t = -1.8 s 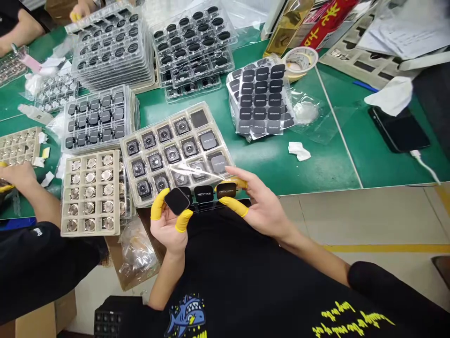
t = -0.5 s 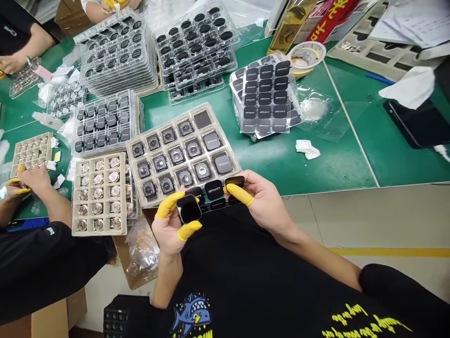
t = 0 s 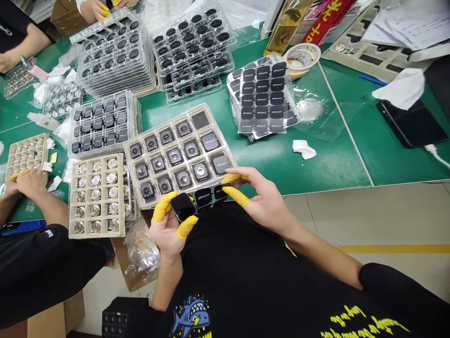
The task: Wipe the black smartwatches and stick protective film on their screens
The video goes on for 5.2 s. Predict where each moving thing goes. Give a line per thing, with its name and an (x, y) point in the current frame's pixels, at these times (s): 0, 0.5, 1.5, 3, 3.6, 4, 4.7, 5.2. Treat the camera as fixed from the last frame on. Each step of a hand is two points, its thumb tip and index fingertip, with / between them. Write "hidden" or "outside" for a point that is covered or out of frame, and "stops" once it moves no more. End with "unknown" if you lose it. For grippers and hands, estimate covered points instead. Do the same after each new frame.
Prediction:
black smartwatch: (183, 207) (184, 205) (184, 198) (193, 205) (192, 205) (193, 204) (190, 204) (191, 190)
clear backing sheet with black films: (212, 196) (212, 202) (210, 201) (216, 215) (216, 215) (216, 215) (214, 224) (212, 216)
black screen protective film: (221, 192) (221, 194) (228, 206) (194, 204) (192, 204) (192, 203) (191, 203) (191, 188)
left hand: (193, 217)/(172, 197) (196, 210)/(173, 195) (195, 215)/(177, 188) (203, 226)/(183, 191) (206, 227)/(181, 192) (204, 225)/(182, 192) (203, 221)/(187, 190) (196, 207)/(183, 184)
right hand: (223, 188)/(222, 174) (223, 189)/(215, 184) (229, 205)/(233, 204) (186, 199)/(190, 203) (185, 201)/(190, 203) (186, 199)/(187, 196) (173, 205)/(191, 198) (176, 195)/(182, 192)

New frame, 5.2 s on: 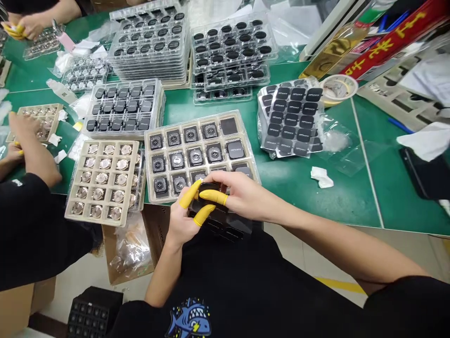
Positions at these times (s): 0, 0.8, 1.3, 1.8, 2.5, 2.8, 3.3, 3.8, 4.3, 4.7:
black smartwatch: (208, 192) (229, 123) stops
black smartwatch: (220, 176) (220, 176) (219, 176) (209, 199) (214, 211) (213, 213) (209, 208) (205, 208) (205, 204) (213, 202)
clear backing sheet with black films: (230, 223) (214, 217) (215, 220) (222, 226) (234, 237) (232, 235) (229, 229) (230, 224) (229, 216) (240, 217)
black screen protective film: (209, 191) (229, 122) stops
black screen protective film: hidden (204, 212) (205, 214) hidden hidden hidden hidden (220, 218) (220, 210) (229, 210)
small white wiping cloth: (321, 177) (321, 177) (321, 177) (321, 177) (321, 177) (321, 177) (321, 177) (321, 177) (321, 177) (333, 164)
left hand: (214, 211)/(202, 185) (192, 208)/(183, 189) (192, 210)/(186, 194) (208, 210)/(204, 194) (219, 236)/(213, 196) (223, 235)/(215, 202) (222, 226)/(210, 199) (212, 222)/(197, 197) (214, 216)/(199, 193) (223, 217)/(209, 192)
right hand: (199, 194)/(203, 193) (226, 121)/(231, 115) (218, 181)/(220, 175) (199, 204)/(206, 198) (206, 212)/(218, 201) (206, 213)/(218, 208) (224, 205)/(230, 213) unknown

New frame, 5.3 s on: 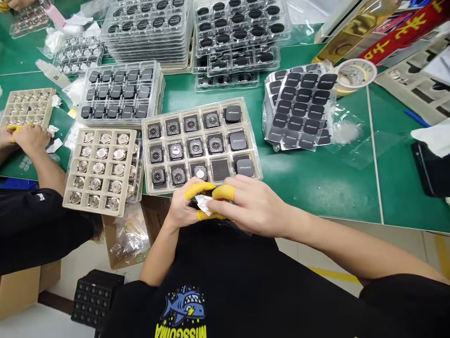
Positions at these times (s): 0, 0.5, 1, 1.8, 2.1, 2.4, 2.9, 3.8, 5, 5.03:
black smartwatch: (203, 200) (205, 198) (203, 196) (202, 200) (198, 199) (194, 198) (200, 194) (203, 197) (198, 200) (196, 200)
clear backing sheet with black films: (235, 218) (233, 225) (228, 223) (226, 228) (221, 229) (216, 229) (223, 220) (226, 226) (215, 233) (216, 227)
small white wiping cloth: (205, 204) (208, 204) (206, 198) (197, 191) (198, 204) (210, 197) (216, 169) (219, 191) (202, 198) (209, 189)
left hand: (222, 223)/(215, 189) (216, 221)/(206, 185) (211, 221)/(201, 183) (210, 227)/(202, 188) (206, 223)/(196, 186) (202, 223)/(190, 185) (211, 215)/(197, 182) (213, 223)/(198, 183) (210, 225)/(194, 188) (209, 224)/(193, 188)
right hand: (216, 203)/(209, 203) (220, 201)/(213, 204) (219, 193)/(213, 195) (207, 189)/(199, 193) (213, 191)/(207, 198) (222, 193)/(214, 194) (224, 167)/(219, 171) (228, 187)/(220, 188) (213, 193)/(210, 196) (216, 187)/(215, 192)

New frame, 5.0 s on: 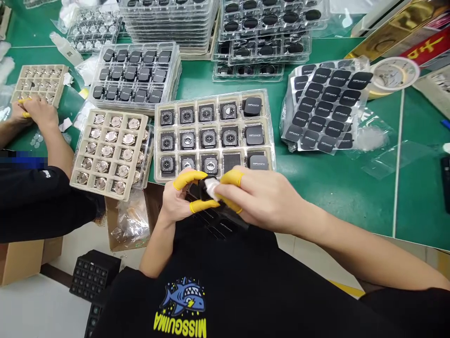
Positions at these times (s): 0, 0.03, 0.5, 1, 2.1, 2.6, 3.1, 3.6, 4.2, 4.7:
black smartwatch: (208, 190) (207, 189) (207, 190) (202, 190) (203, 190) (200, 191) (200, 191) (191, 179) (210, 179) (200, 183)
clear backing sheet with black films: (224, 223) (225, 218) (230, 221) (227, 218) (227, 225) (227, 218) (226, 216) (219, 195) (242, 188) (236, 184)
black screen protective film: hidden hidden hidden hidden hidden hidden (217, 200) (208, 184) (229, 185) (230, 179)
small white wiping cloth: (212, 188) (220, 179) (217, 193) (223, 164) (203, 198) (218, 174) (243, 173) (342, 167) (364, 176) (364, 176)
left hand: (218, 215)/(205, 177) (217, 214)/(204, 177) (214, 219)/(203, 176) (212, 212)/(199, 176) (210, 216)/(198, 176) (209, 212)/(195, 179) (211, 211)/(195, 179) (206, 192)/(182, 167) (224, 193)/(197, 169) (210, 196)/(191, 168)
right hand: (226, 183)/(221, 187) (229, 178)/(226, 184) (230, 194)/(222, 195) (232, 164)/(226, 171) (215, 197)/(207, 200) (230, 171)/(220, 174) (249, 174)/(242, 178) (338, 172)/(342, 170) (253, 202)/(266, 162) (233, 191)/(240, 186)

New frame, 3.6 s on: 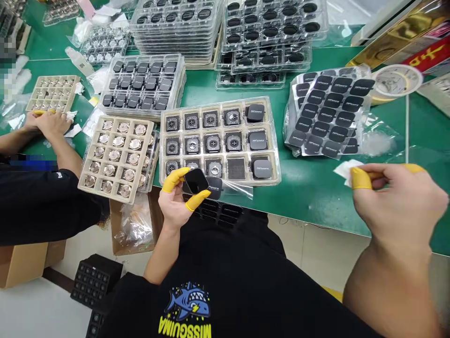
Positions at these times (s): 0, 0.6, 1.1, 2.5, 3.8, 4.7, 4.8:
black smartwatch: (196, 182) (214, 183) (205, 186) (218, 203) stops
clear backing sheet with black films: (224, 198) (247, 192) (240, 187) (245, 199) (242, 205) (240, 200) (240, 200)
black screen protective film: (213, 188) (234, 188) (235, 183) (241, 195) (239, 199) (237, 195) (237, 195)
small white wiping cloth: (348, 172) (350, 182) stops
left hand: (211, 195)/(188, 170) (229, 197)/(201, 173) (215, 200)/(196, 172) (229, 218)/(212, 191) (235, 218)/(215, 192) (232, 217)/(211, 191) (233, 218)/(211, 191)
right hand: (345, 177)/(349, 175) (258, 205)/(271, 167) (238, 194)/(244, 190) (245, 193)/(239, 180) (236, 191)/(237, 193) stops

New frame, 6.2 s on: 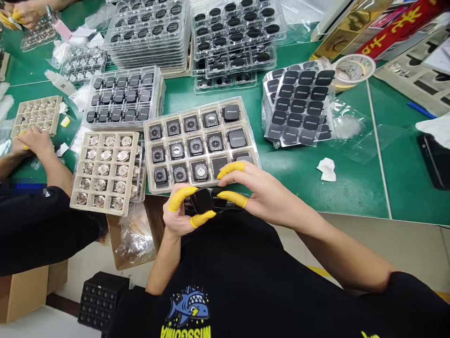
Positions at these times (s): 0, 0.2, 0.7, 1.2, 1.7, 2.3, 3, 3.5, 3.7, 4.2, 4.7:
black smartwatch: (202, 201) (202, 201) (197, 197) (205, 201) (204, 201) (205, 202) (203, 201) (207, 199) (204, 197) (225, 159) (221, 170)
clear backing sheet with black films: (222, 200) (222, 200) (221, 200) (228, 213) (227, 212) (229, 211) (230, 210) (231, 223) (229, 217) (215, 210) (215, 210)
black screen protective film: (219, 196) (219, 196) (232, 220) (207, 199) (205, 202) (204, 201) (203, 200) (208, 198) (205, 196) (225, 158) (221, 169)
left hand: (216, 216)/(197, 190) (215, 216)/(196, 190) (207, 215)/(189, 186) (217, 226)/(198, 189) (216, 224)/(196, 188) (217, 224)/(198, 188) (215, 223)/(197, 187) (217, 221)/(204, 188) (214, 214)/(202, 186) (203, 204)/(186, 176) (200, 203)/(184, 177)
right hand: (221, 192)/(220, 191) (223, 189)/(225, 195) (234, 212)/(239, 216) (204, 196)/(213, 199) (203, 196)/(209, 198) (202, 195)/(210, 198) (202, 191)/(204, 187) (195, 205)/(209, 196) (193, 194)/(207, 192) (217, 156)/(224, 159) (216, 148)/(216, 140)

